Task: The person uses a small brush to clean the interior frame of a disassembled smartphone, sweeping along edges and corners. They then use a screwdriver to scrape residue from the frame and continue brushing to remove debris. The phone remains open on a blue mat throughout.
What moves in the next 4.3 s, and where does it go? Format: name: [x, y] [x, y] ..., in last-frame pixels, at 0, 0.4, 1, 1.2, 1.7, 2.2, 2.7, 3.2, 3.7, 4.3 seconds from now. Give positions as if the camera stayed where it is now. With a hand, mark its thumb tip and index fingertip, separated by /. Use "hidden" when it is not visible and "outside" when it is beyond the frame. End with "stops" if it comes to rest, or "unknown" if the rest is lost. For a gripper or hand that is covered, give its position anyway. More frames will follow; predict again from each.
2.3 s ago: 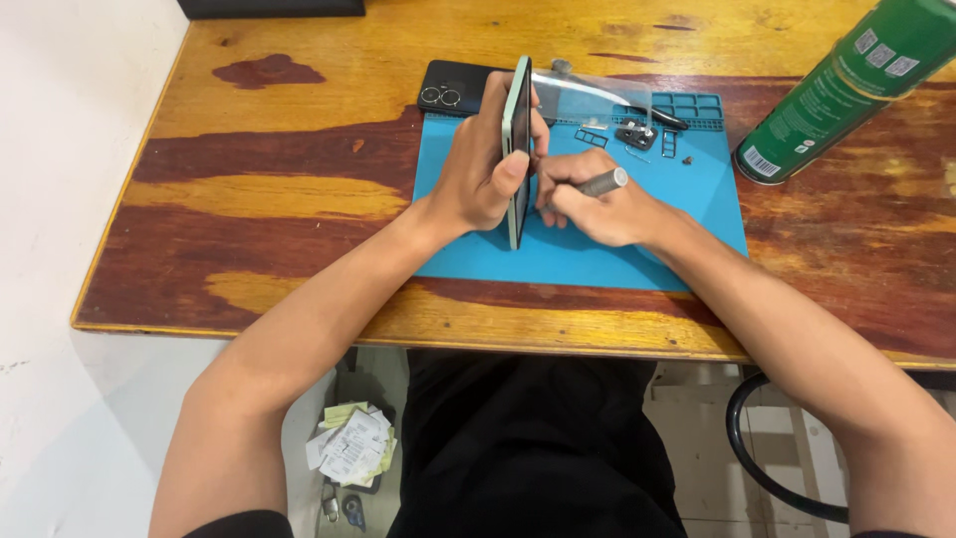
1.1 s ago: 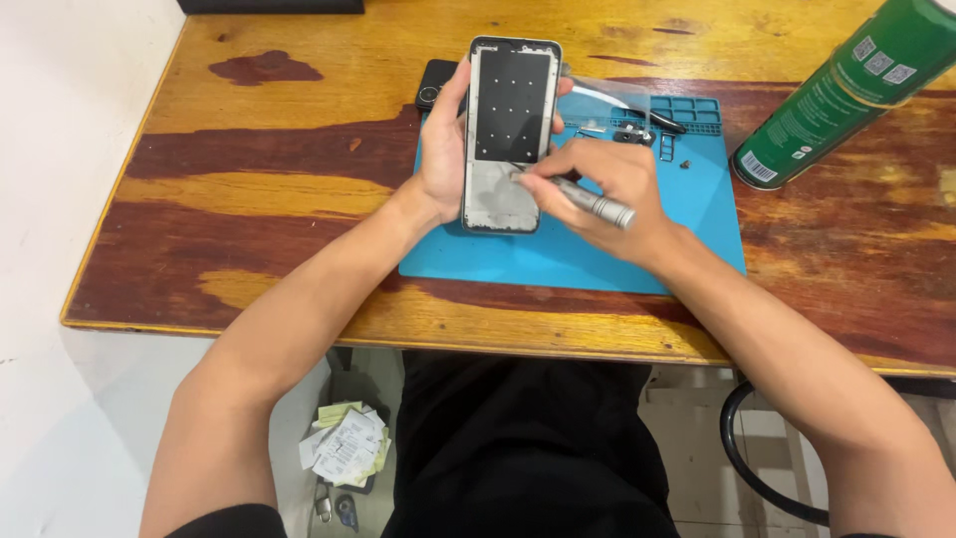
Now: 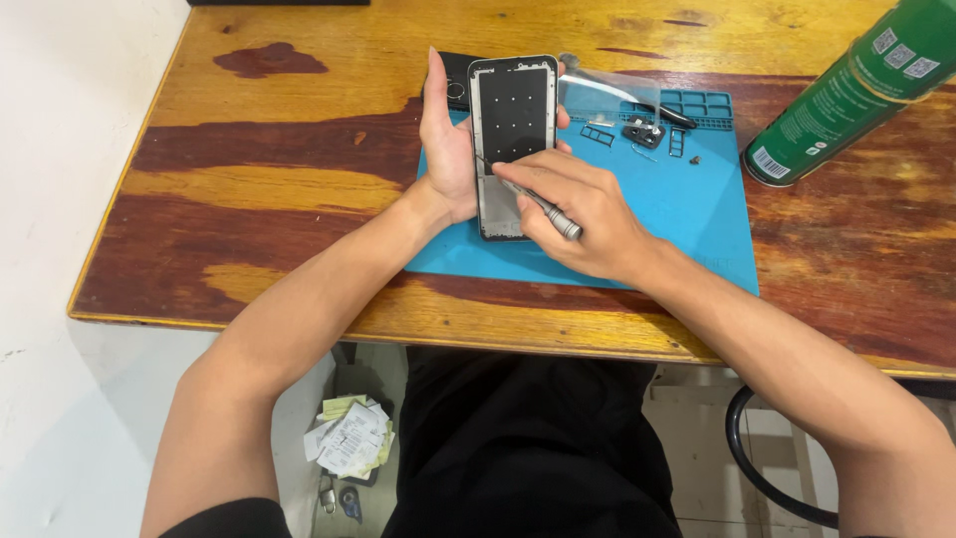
silver precision screwdriver: [533, 200] [535, 201] [544, 201] [532, 176] [529, 221] [523, 195] [531, 242] [548, 226] stops
left hand: [422, 53]/[560, 70] [424, 54]/[564, 70] [461, 59]/[560, 66] [463, 61]/[555, 70] [460, 56]/[554, 60] [467, 60]/[562, 66] [453, 56]/[544, 69] [448, 53]/[538, 72] [456, 51]/[551, 68] [457, 49]/[558, 52]
right hand: [525, 198]/[500, 168] [523, 199]/[500, 170] [524, 189]/[499, 158] [520, 175]/[502, 142] [515, 217]/[491, 186] [513, 192]/[490, 150] [521, 240]/[491, 210] [534, 214]/[502, 211] [541, 217]/[506, 225] [543, 214]/[506, 222]

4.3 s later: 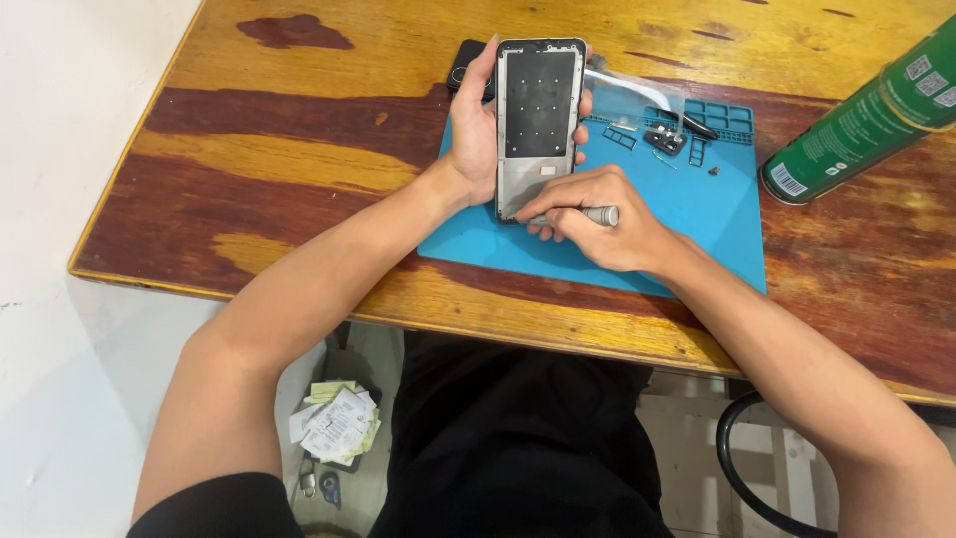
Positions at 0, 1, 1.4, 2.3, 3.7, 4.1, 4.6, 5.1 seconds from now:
disassembled smartphone frame: [536, 131] [531, 128] [538, 129] [534, 131] [554, 149] [556, 153] stops
silver precision screwdriver: [565, 218] [560, 200] [563, 211] [554, 212] [593, 148] [583, 154] [584, 161] [598, 202]
left hand: [489, 39]/[588, 51] [485, 38]/[577, 63] [491, 41]/[586, 57] [490, 39]/[587, 60] [507, 68]/[571, 107] [513, 69]/[559, 115] [506, 76]/[549, 116] [510, 74]/[591, 96]
right hand: [560, 211]/[522, 217] [552, 184]/[522, 192] [553, 204]/[519, 216] [544, 202]/[513, 207] [581, 144]/[571, 97] [569, 146]/[558, 102] [570, 150]/[550, 112] [582, 195]/[550, 188]

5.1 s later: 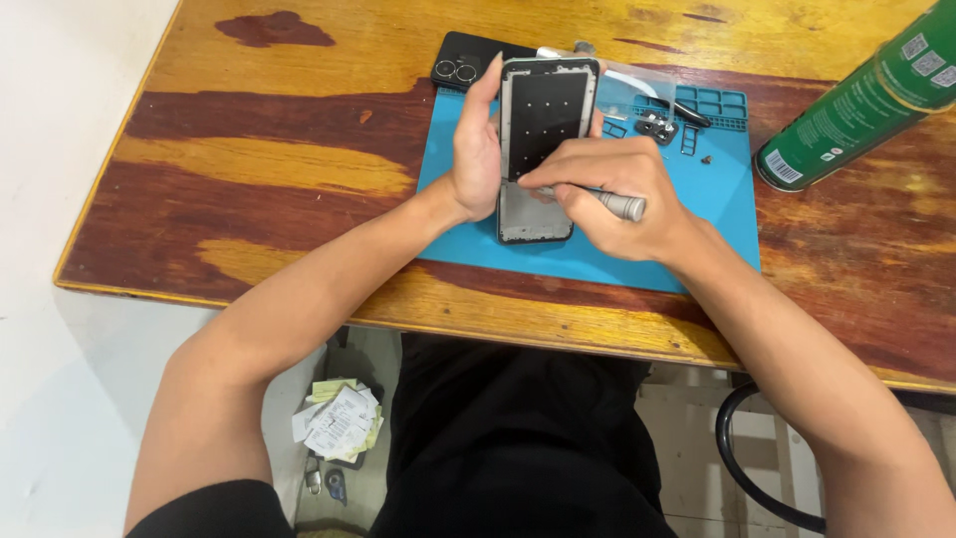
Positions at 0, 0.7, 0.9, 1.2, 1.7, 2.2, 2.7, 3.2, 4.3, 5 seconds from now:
disassembled smartphone frame: [544, 149] [541, 151] [542, 150] [543, 149] [544, 150] [543, 151] [541, 151] [541, 147] [534, 138] [529, 136]
silver precision screwdriver: [583, 196] [596, 145] [596, 144] [594, 143] [591, 145] [625, 144] [621, 146] [613, 143] [637, 147] [623, 158]
left hand: [489, 66]/[575, 86] [494, 60]/[585, 75] [493, 60]/[584, 76] [493, 62]/[585, 75] [494, 62]/[583, 81] [493, 62]/[590, 94] [491, 60]/[589, 92] [490, 58]/[585, 89] [485, 48]/[577, 92] [481, 44]/[569, 84]
right hand: [566, 189]/[533, 183] [588, 142]/[567, 103] [588, 137]/[569, 94] [581, 138]/[566, 95] [582, 141]/[563, 98] [616, 122]/[598, 92] [612, 128]/[594, 96] [607, 125]/[589, 94] [624, 124]/[601, 121] [616, 139]/[592, 135]

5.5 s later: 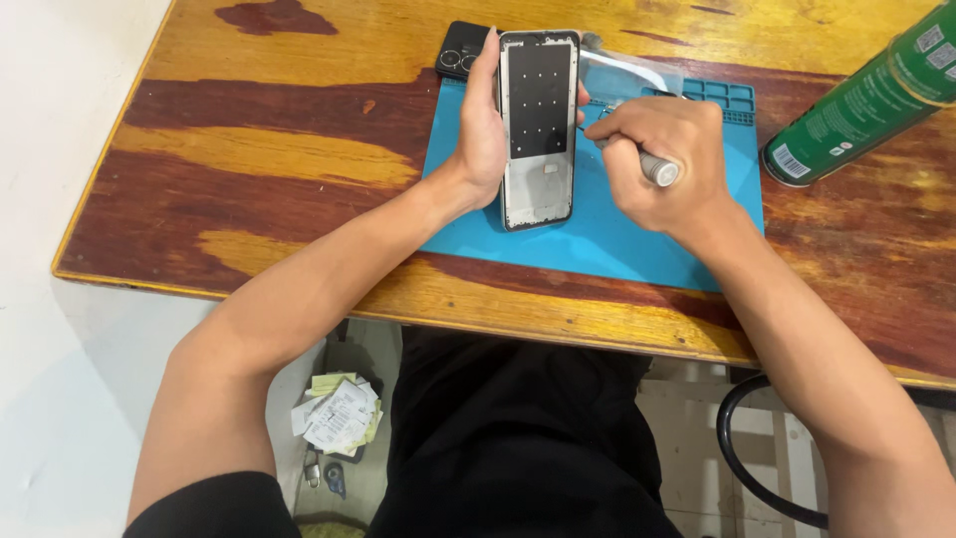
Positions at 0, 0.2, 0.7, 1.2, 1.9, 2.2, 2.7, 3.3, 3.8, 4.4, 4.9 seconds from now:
disassembled smartphone frame: [538, 130] [539, 130] [541, 132] [543, 133] [498, 79] [434, 42] [466, 57] [471, 57] [507, 92] [499, 80] [494, 87]
silver precision screwdriver: [633, 154] [636, 154] [639, 156] [616, 178] [726, 49] [698, 67] [702, 73] [776, 9] [744, 19] [747, 31] [659, 87]
small black brush: [653, 79] [653, 79] [653, 79] [653, 79] [653, 79] [653, 79] [646, 79] [718, 0] [647, 23] [677, 21] [595, 85]
left hand: [490, 34]/[577, 78] [491, 34]/[577, 76] [492, 37]/[580, 79] [495, 38]/[584, 78] outside/[523, 18] outside outside outside/[513, 7] outside/[561, 42] outside/[553, 17] outside/[539, 15]
right hand: [620, 135]/[600, 140] [623, 138]/[598, 138] [624, 137]/[600, 156] [597, 168]/[590, 198] [697, 26]/[677, 43] [682, 77]/[673, 63] [680, 104]/[679, 85] [748, 25]/[754, 21] [688, 12]/[700, 23] [705, 17]/[715, 29] [618, 86]/[632, 86]

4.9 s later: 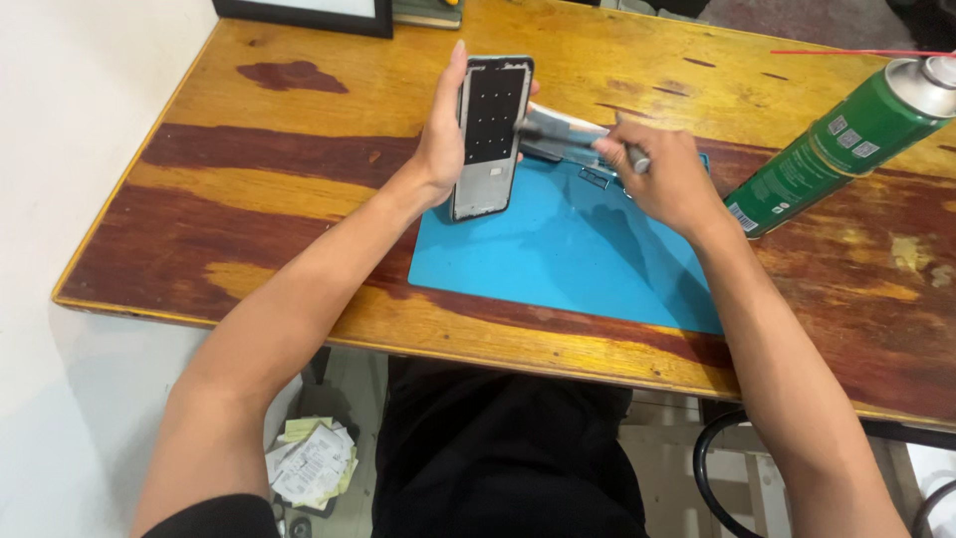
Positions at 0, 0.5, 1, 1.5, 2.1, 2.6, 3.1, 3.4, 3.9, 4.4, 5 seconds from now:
disassembled smartphone frame: [490, 139] [489, 137] [489, 117] [467, 103] [433, 86] [409, 88] [424, 95] [425, 97] [424, 99] stops
silver precision screwdriver: [629, 146] [629, 148] [608, 165] [567, 195] [584, 181] [664, 164] [637, 179] [631, 167] [648, 154] [620, 156] [606, 156]
small black brush: [580, 142] [579, 151] [551, 141] [520, 177] [537, 173] [618, 179] [602, 199] [598, 196] [622, 174] [628, 150] [547, 229]
left hand: [454, 51]/[530, 83] [449, 52]/[532, 81] [417, 63]/[524, 64] [373, 48]/[490, 39] [333, 24]/[448, 7] [321, 34]/[417, 17] [349, 30]/[438, 30] [348, 30]/[437, 32] [351, 31]/[439, 34] [352, 35]/[437, 40] [352, 35]/[437, 44]
right hand: [595, 143]/[606, 144] [596, 150]/[613, 154] [573, 151]/[583, 170] [532, 187]/[545, 198] [549, 172]/[563, 183] [622, 170]/[645, 174] [594, 200]/[614, 200] [592, 194]/[621, 187] [621, 182]/[634, 170] [632, 164]/[621, 160] [554, 234]/[527, 218]

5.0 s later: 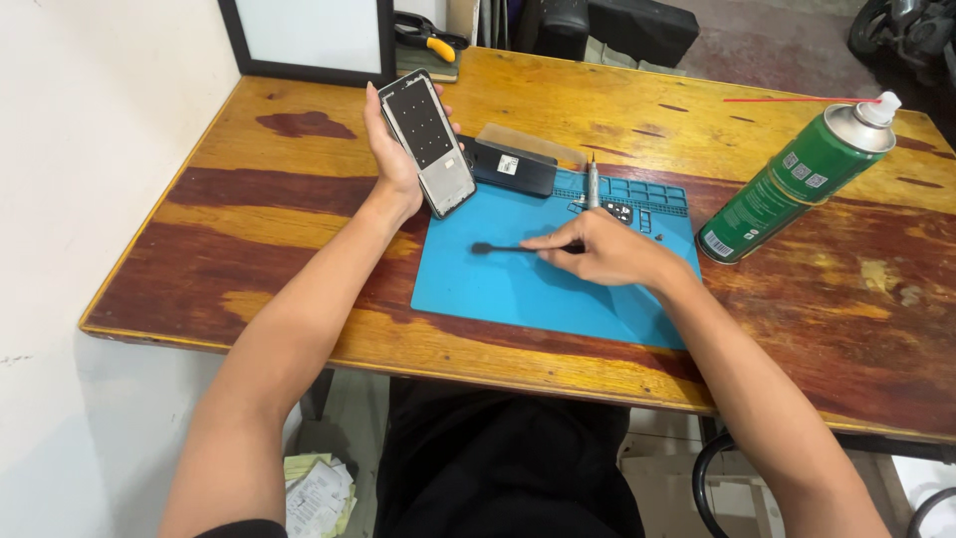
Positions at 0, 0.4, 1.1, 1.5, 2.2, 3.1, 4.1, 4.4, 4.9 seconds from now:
small black brush: [538, 248] [517, 245] [526, 264] [543, 244] [541, 260] [598, 227] [558, 267] [613, 231] [580, 263]
right hand: [545, 255]/[520, 242] [528, 256]/[503, 242] [527, 262]/[537, 267] [542, 249]/[570, 263] [540, 264]/[570, 276] [589, 214]/[622, 233] [549, 264]/[592, 272] [602, 229]/[634, 240] [574, 258]/[611, 268]

